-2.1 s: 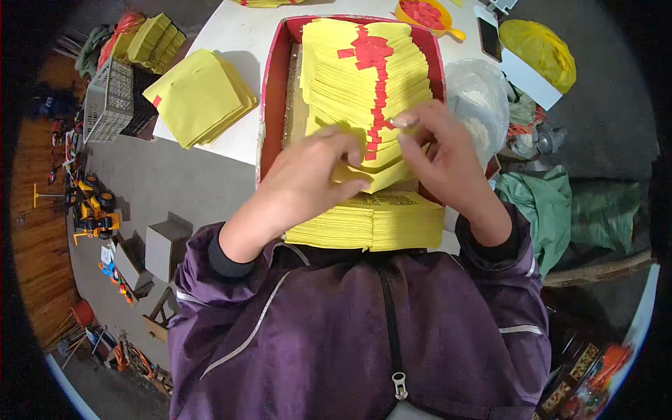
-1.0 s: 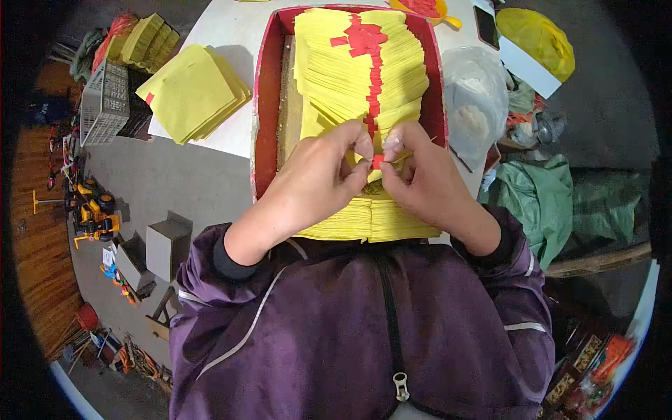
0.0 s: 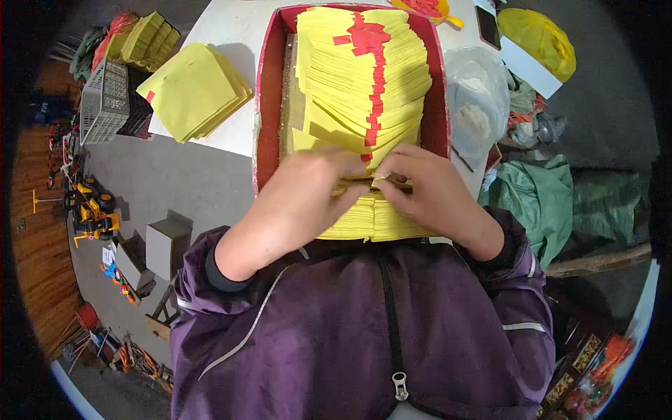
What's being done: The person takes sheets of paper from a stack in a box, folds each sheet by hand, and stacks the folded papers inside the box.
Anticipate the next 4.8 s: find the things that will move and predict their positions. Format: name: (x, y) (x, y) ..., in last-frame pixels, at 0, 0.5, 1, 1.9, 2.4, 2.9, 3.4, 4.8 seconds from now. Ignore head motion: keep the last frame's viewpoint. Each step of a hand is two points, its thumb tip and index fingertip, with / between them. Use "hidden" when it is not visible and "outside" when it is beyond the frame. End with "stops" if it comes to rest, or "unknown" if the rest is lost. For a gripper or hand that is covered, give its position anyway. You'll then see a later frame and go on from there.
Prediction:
yellow paper sheet: (373, 182) (371, 182) (371, 173) (363, 179) (363, 179) (363, 179) (363, 179) (378, 167)
small red paper tab: hidden hidden hidden hidden hidden hidden (356, 47) (383, 160)
left hand: (351, 185)/(353, 173) (352, 190)/(351, 190) (351, 167)/(353, 166) (437, 382)/(447, 380) (430, 392)/(412, 394) (355, 120)/(368, 90) (333, 56)/(349, 57) (367, 175)/(369, 164)
right hand: (390, 187)/(387, 180) (385, 188)/(383, 179) (396, 191)/(388, 172) (478, 160)/(491, 144) (462, 155)/(468, 137) (397, 56)/(385, 34) (383, 72)/(366, 47) (405, 161)/(393, 163)

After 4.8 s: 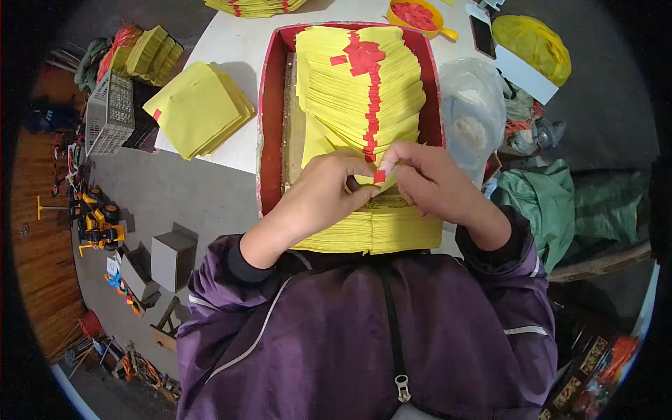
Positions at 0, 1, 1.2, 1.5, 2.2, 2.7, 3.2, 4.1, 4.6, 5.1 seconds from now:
yellow paper sheet: (375, 184) (374, 189) (376, 188) (370, 183) (357, 158) hidden hidden hidden hidden hidden
yellow paper sheet: hidden hidden hidden hidden (373, 190) (374, 182) (364, 178) (369, 177) (372, 182) (370, 183)
small red paper tab: (379, 176) (374, 179) (372, 177) (369, 173) (371, 162) hidden hidden hidden hidden hidden
small red paper tab: hidden hidden hidden hidden hidden hidden (356, 71) (386, 135) (372, 173) (369, 173)
left hand: (365, 191)/(367, 181) (360, 188)/(365, 180) (361, 191)/(367, 180) (345, 176)/(347, 164) (353, 188)/(356, 180) (357, 188)/(360, 182) (343, 141)/(343, 138) (347, 179)/(349, 161) (360, 190)/(361, 180) (353, 189)/(356, 183)
right hand: (400, 177)/(389, 179) (389, 188)/(389, 162) (392, 194)/(390, 170) (391, 215)/(381, 211) (392, 205)/(389, 187) (387, 171)/(377, 147) (374, 89)/(363, 71) (395, 139)/(393, 131) (390, 170)/(383, 171) (386, 177)/(380, 160)

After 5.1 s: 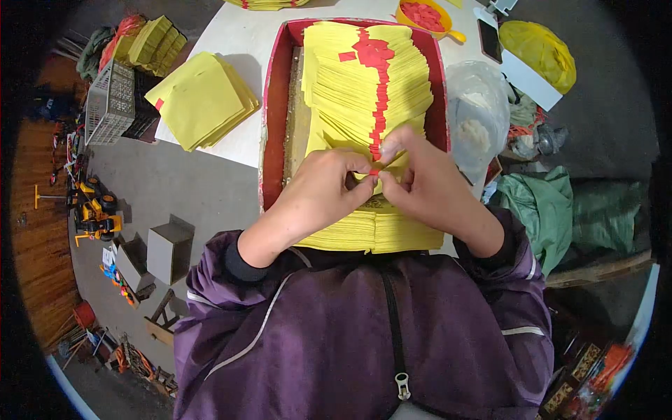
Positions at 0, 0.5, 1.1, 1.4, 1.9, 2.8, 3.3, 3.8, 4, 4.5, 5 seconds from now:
yellow paper sheet: (376, 182) (377, 182) (372, 177) (355, 160) (355, 160) hidden hidden hidden hidden hidden hidden
yellow paper sheet: hidden hidden hidden (375, 195) (374, 189) (376, 181) (369, 179) (369, 179) (369, 179) (369, 179) (377, 178)
small red paper tab: hidden hidden hidden hidden hidden hidden hidden hidden hidden (371, 75) (393, 139)
small red paper tab: hidden hidden hidden hidden hidden hidden hidden hidden hidden (372, 76) (394, 140)
left hand: (358, 187)/(361, 181) (360, 182)/(368, 170) (354, 166)/(348, 154) (355, 212)/(357, 199) (351, 194)/(355, 185) (367, 187)/(365, 183) (352, 157)/(351, 151) (335, 128)/(332, 125) (331, 116)/(332, 110) (360, 102)/(370, 87) (349, 179)/(355, 163)
right hand: (392, 177)/(386, 159) (391, 181)/(389, 158) (394, 213)/(387, 209) (391, 200)/(388, 192) (393, 194)/(389, 179) (413, 165)/(414, 133) (461, 170)/(467, 156) (398, 81)/(388, 63) (386, 78)/(376, 60) (386, 104)/(378, 77) (401, 146)/(401, 139)

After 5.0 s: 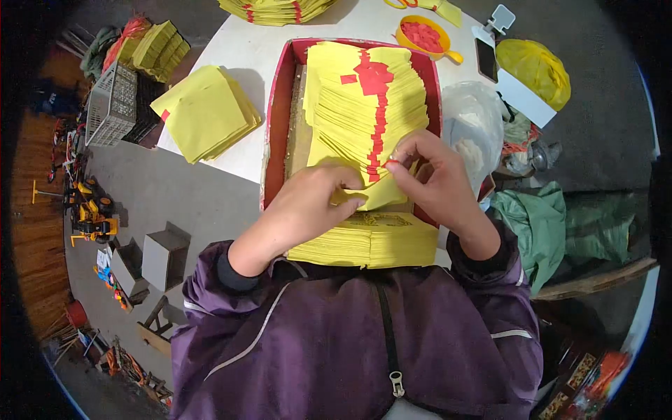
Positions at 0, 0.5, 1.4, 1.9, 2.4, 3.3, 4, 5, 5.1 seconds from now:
yellow paper sheet: (373, 196) (373, 203) (374, 198) (370, 198) (372, 199) (376, 204) (374, 204) (357, 186) (357, 186)
small red paper tab: (390, 162) hidden hidden (365, 156) (375, 165) (376, 196) (372, 195) (370, 185) (370, 185)
small red paper tab: (390, 163) (391, 185) (400, 124) stops
left hand: (347, 198)/(353, 183) (359, 207)/(363, 198) (355, 203)/(357, 195) (352, 204)/(357, 200) (352, 205)/(358, 196) (362, 209)/(363, 205) (360, 204)/(366, 194) (353, 223)/(354, 214) (352, 218)/(353, 209)
right hand: (396, 169)/(396, 162) (390, 195)/(386, 174) (402, 123)/(398, 85) (389, 195)/(373, 162) (385, 203)/(379, 170) (396, 198)/(386, 191) (386, 203)/(389, 181) (390, 223)/(388, 211) (393, 222)/(390, 207)

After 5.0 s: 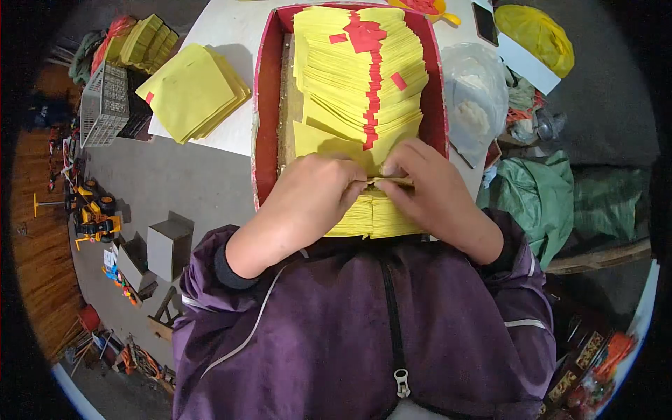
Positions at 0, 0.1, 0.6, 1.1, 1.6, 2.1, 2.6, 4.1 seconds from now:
yellow paper sheet: (374, 181) (375, 177) (374, 170) (367, 164) (367, 164) (372, 164) (372, 171) (372, 165)
small red paper tab: (399, 81) (399, 81) (399, 81) (396, 80) (366, 112) (378, 122) (371, 161) (365, 155)
left hand: (351, 189)/(352, 179) (350, 183)/(351, 173) (355, 172)/(358, 167) (354, 134)/(356, 130) (356, 124)/(364, 130) (354, 176)/(353, 165) (358, 172)/(360, 165) (350, 164)/(349, 154)
right hand: (393, 187)/(389, 173) (396, 186)/(392, 169) (387, 167)/(380, 146) (408, 102)/(399, 76) (386, 130)/(369, 110) (396, 142)/(387, 131) (395, 158)/(380, 156) (401, 232)/(384, 211)

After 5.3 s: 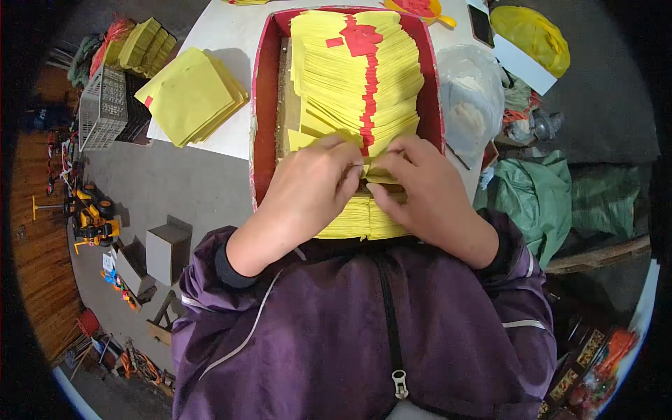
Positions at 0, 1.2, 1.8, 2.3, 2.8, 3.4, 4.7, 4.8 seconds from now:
yellow paper sheet: (370, 173) (373, 165) (356, 163) (356, 163) (360, 166) (379, 176) (375, 170) (374, 170)
small red paper tab: hidden hidden hidden (357, 48) (386, 96) (381, 168) (376, 157) (376, 156)
left hand: (346, 175)/(352, 164) (357, 161)/(356, 153) (322, 110)/(322, 101) (349, 69)/(361, 60) (331, 145)/(333, 132) (362, 185)/(363, 176) (358, 173)/(362, 165) (356, 171)/(361, 165)
right hand: (386, 186)/(383, 169) (459, 155)/(466, 141) (370, 64)/(358, 43) (374, 81)/(361, 54) (386, 109)/(389, 98) (409, 168)/(393, 167) (389, 166)/(385, 140) (387, 166)/(385, 140)

